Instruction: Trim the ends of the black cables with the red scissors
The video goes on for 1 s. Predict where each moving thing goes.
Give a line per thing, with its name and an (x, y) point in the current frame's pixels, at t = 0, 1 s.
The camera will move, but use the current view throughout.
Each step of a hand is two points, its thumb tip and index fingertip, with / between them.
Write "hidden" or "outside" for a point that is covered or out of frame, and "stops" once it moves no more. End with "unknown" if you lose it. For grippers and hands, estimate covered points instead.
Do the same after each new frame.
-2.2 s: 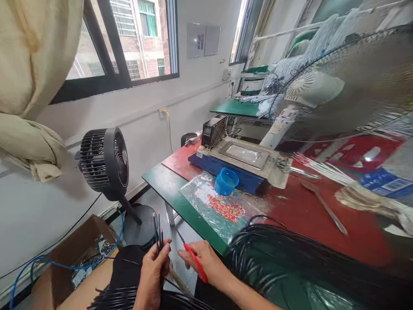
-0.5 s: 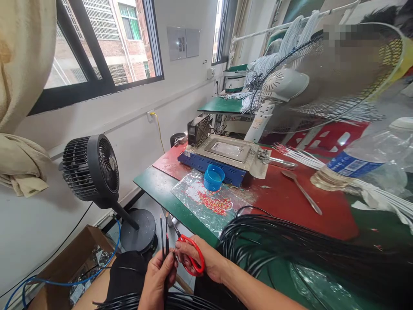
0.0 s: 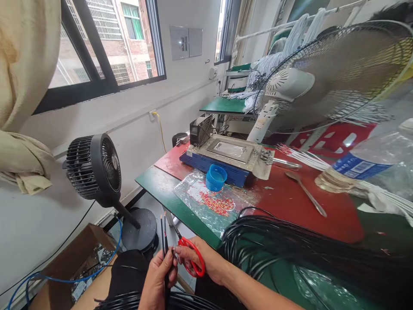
left hand: (171, 248)/(175, 262) (172, 248)/(172, 248)

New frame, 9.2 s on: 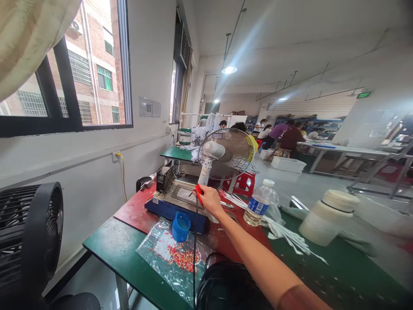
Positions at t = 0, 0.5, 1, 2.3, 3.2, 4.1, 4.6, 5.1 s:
red-handled scissors: (199, 195) (195, 227) outside outside outside outside (369, 275) (275, 287)
black cable: (195, 254) (191, 274) outside outside outside outside outside hidden
right hand: (195, 191)/(194, 193) (191, 221)/(192, 227) (170, 305)/outside outside outside outside (328, 254)/(339, 266) (239, 289)/(239, 294)

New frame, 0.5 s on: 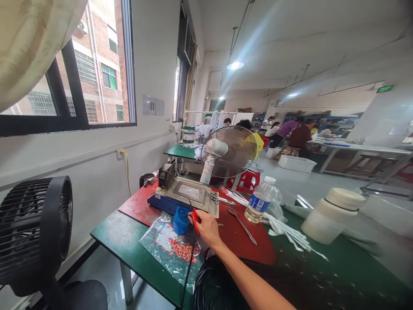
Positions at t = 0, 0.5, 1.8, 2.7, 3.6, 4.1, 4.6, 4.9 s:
red-handled scissors: (195, 220) (170, 294) outside outside outside (359, 265) (267, 274) (173, 308)
black cable: (190, 263) outside outside outside outside (262, 300) hidden hidden
right hand: (191, 214)/(192, 220) (169, 286)/(170, 293) outside outside outside (321, 245)/(331, 257) (233, 274)/(234, 280) outside

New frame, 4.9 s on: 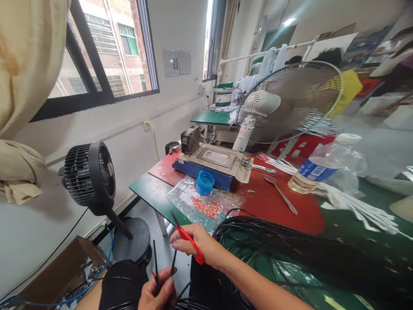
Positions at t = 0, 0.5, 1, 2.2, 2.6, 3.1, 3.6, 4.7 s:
red-handled scissors: (187, 239) (184, 248) (181, 263) (179, 267) (181, 257) (182, 255) stops
black cable: (173, 263) (163, 256) (143, 262) (144, 258) (146, 261) (155, 263) stops
left hand: (170, 278)/(175, 269) (173, 255)/(175, 245) (153, 247)/(157, 248) (158, 248)/(159, 253) (158, 254)/(159, 249) (169, 257)/(171, 259) (169, 255)/(172, 266) (166, 253)/(170, 257)
right hand: (174, 244)/(174, 247) (169, 250)/(177, 258) (165, 264)/(175, 264) (168, 264)/(183, 273) (167, 254)/(181, 269) (169, 252)/(176, 267) (170, 246)/(176, 266) (171, 245)/(176, 268)

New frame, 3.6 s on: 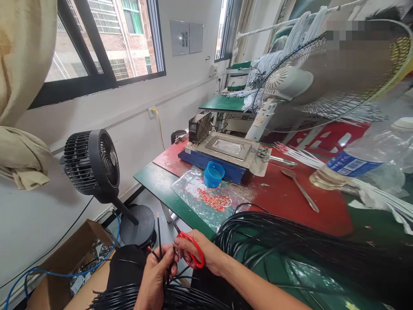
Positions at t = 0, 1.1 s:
left hand: (173, 247)/(176, 258) (170, 245)/(174, 248)

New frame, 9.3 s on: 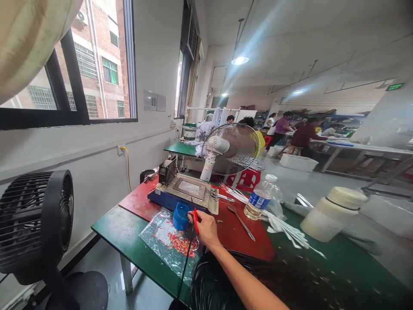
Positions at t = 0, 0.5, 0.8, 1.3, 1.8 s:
red-handled scissors: (196, 220) (162, 299) outside outside outside
black cable: (186, 263) outside outside outside outside
right hand: (190, 213)/(189, 215) (162, 286)/(161, 293) outside outside outside

